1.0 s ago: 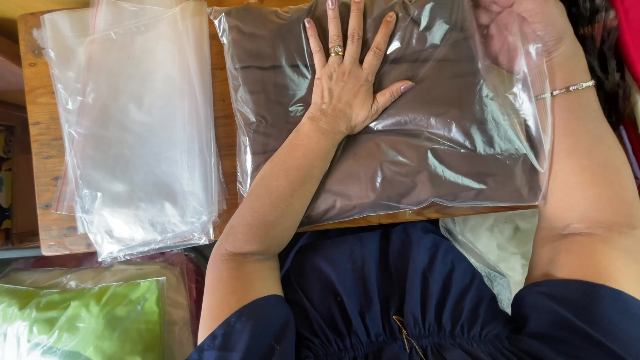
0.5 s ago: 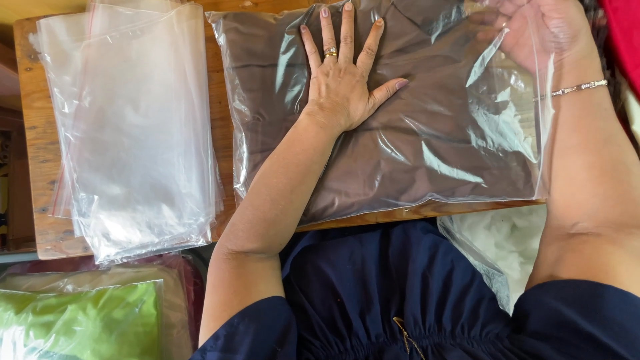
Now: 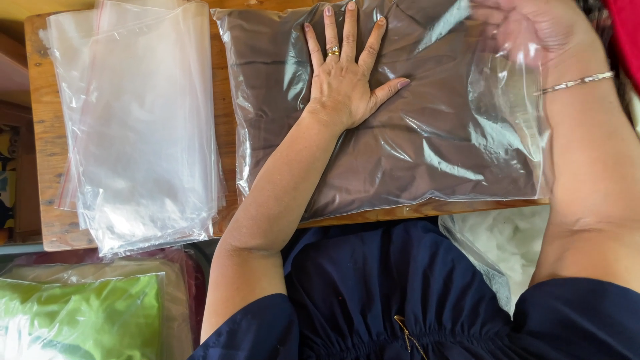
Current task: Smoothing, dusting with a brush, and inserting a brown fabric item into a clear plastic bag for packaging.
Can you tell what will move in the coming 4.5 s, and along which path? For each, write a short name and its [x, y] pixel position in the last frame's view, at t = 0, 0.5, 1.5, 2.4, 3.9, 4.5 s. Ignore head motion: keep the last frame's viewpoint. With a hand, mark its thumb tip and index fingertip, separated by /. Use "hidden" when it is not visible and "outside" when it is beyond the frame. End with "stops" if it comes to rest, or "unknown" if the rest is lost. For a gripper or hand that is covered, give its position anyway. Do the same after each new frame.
clear plastic bag with brown fabric: [382, 110] [377, 110] [367, 114] [363, 115] [365, 118] [359, 122]
left hand: [406, 82]/[382, 18] [408, 81]/[384, 19] [426, 86]/[408, 39] [466, 183]/[472, 99] [462, 180]/[461, 99] [460, 180]/[460, 101]
right hand: outside [419, 163]/[441, 93] [519, 131]/[517, 129] [554, 144]/[489, 142] [528, 155]/[516, 150] [493, 162]/[565, 113]

